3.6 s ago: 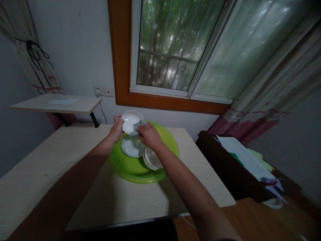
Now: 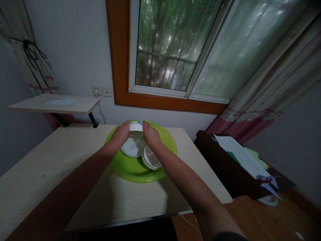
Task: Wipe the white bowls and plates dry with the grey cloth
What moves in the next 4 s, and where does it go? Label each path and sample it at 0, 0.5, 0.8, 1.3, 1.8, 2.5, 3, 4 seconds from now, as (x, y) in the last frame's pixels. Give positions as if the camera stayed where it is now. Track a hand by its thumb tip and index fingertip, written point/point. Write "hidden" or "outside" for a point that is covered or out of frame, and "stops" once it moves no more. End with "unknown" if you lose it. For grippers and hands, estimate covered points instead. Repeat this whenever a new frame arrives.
grey cloth: (141, 123) (148, 119) (145, 120) hidden hidden (148, 120) (141, 121) (143, 122)

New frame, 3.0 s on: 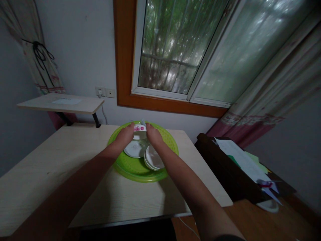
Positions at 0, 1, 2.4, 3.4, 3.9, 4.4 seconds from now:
grey cloth: (143, 123) (145, 123) (149, 121) (149, 122) (147, 123) (150, 121)

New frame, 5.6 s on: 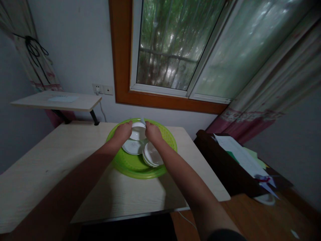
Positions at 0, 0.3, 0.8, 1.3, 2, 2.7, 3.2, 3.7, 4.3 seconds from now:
grey cloth: (143, 121) (147, 120) (145, 123) (146, 130) (146, 125) (149, 123) (145, 123) (147, 121) (139, 121)
left hand: (131, 128)/(132, 126) (133, 129)/(132, 128) (128, 126)/(130, 125) (130, 125)/(134, 123) (133, 124)/(137, 118) (133, 124)/(135, 118) stops
right hand: (148, 129)/(145, 126) (150, 128)/(148, 125) (142, 124)/(141, 126) (142, 123)/(139, 128) (139, 129)/(138, 124) (139, 129)/(142, 119) (136, 136)/(143, 117) (146, 123)/(146, 119) (140, 125)/(139, 122)

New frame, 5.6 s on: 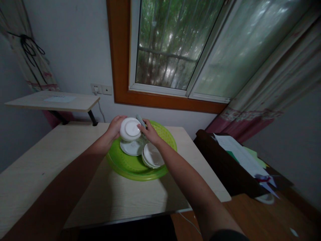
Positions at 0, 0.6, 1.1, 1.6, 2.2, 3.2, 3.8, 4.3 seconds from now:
grey cloth: (141, 121) (133, 126) (134, 126) (134, 125) (135, 126) (131, 134) (126, 143) (123, 141)
left hand: (127, 118)/(126, 118) (122, 119)/(120, 118) (122, 120)/(120, 119) (122, 119)/(120, 118) (122, 119)/(119, 118) (126, 120)/(123, 119) stops
right hand: (139, 125)/(140, 120) (133, 133)/(130, 129) (135, 132)/(134, 130) (134, 131)/(134, 127) (134, 132)/(135, 126) (132, 136)/(130, 127) (129, 142)/(124, 135) (129, 143)/(127, 131)

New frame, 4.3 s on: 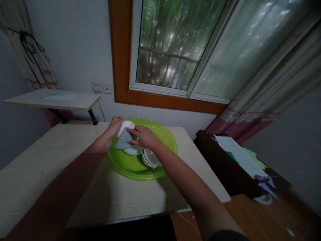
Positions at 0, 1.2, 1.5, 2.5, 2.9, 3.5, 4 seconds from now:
grey cloth: (123, 140) (125, 144) (124, 136) (131, 133) (141, 132) (132, 127) (140, 134)
left hand: (125, 119)/(123, 118) (125, 119)/(122, 118) (127, 121)/(124, 118) (128, 117)/(127, 116) (127, 117)/(128, 117) (123, 114)/(129, 118) (123, 114)/(126, 117)
right hand: (129, 143)/(127, 130) (131, 141)/(126, 134) (132, 136)/(130, 126) (137, 130)/(134, 122) (144, 128)/(139, 126) (131, 135)/(126, 127) (138, 127)/(137, 128)

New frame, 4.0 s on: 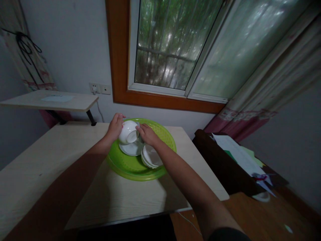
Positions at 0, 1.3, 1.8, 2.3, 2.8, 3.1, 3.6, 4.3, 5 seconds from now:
grey cloth: (139, 134) (133, 126) (134, 128) (135, 136) (136, 137) (138, 139) (140, 138) (140, 139) (138, 141)
right hand: (137, 127)/(136, 129) (131, 134)/(131, 122) (134, 129)/(132, 122) (133, 130)/(133, 130) (133, 130)/(133, 131) (135, 129)/(135, 130) (139, 126)/(139, 128) (136, 127)/(137, 120) (133, 131)/(137, 126)

